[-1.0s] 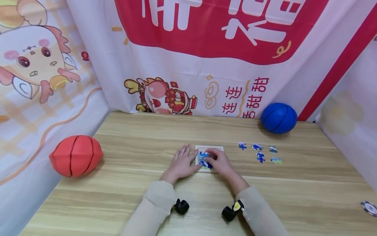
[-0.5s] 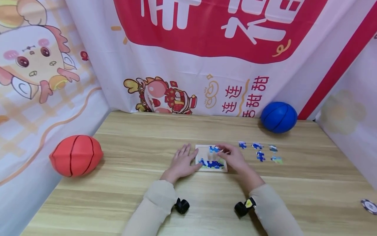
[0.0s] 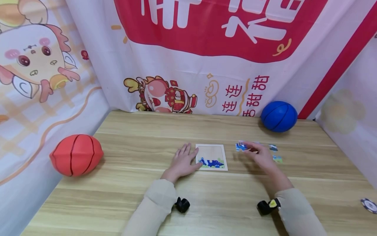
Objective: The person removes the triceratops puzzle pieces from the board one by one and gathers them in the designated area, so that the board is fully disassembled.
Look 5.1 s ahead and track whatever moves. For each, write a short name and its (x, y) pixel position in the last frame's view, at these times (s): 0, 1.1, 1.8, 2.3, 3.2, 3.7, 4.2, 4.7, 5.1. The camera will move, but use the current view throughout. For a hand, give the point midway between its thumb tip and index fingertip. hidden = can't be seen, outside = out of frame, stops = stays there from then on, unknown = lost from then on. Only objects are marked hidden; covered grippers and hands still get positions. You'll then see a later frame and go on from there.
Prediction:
light blue puzzle piece: (241, 147) (246, 154) stops
blue and yellow-green puzzle piece: (220, 164) (220, 164) (220, 164) (220, 164) (220, 164) (220, 163) (225, 161) (262, 159) (283, 167)
right hand: (239, 146) (245, 153) (243, 150) (221, 160) (217, 164) (218, 163) (225, 160) (261, 159) (282, 166)

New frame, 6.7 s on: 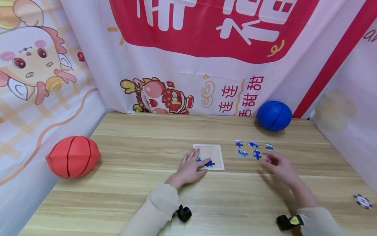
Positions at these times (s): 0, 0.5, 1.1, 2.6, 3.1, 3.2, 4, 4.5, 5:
dark blue puzzle piece: (210, 164) (210, 164) (209, 163) (209, 163) (208, 162) (209, 161) (210, 161) (242, 159) (265, 166)
right hand: (258, 157) (219, 157) (207, 163) (207, 163) (207, 162) (208, 162) (209, 162) (241, 159) (264, 165)

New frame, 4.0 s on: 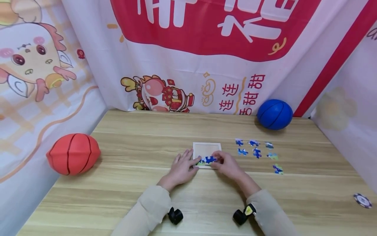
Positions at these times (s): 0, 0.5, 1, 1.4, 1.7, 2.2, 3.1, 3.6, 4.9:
dark blue puzzle piece: (210, 159) (242, 158) (265, 165) (263, 166) stops
right hand: (209, 160) (241, 158) (264, 164) (262, 164) (261, 164) (260, 163) (215, 155) (199, 161) (198, 160)

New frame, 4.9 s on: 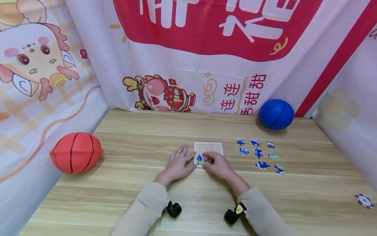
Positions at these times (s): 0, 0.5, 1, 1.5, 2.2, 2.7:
blue and green puzzle piece: (200, 159) (201, 159) (201, 158) (206, 157) (249, 159) (247, 163)
right hand: (199, 159) (199, 161) (199, 161) (204, 157) (248, 159) (245, 162)

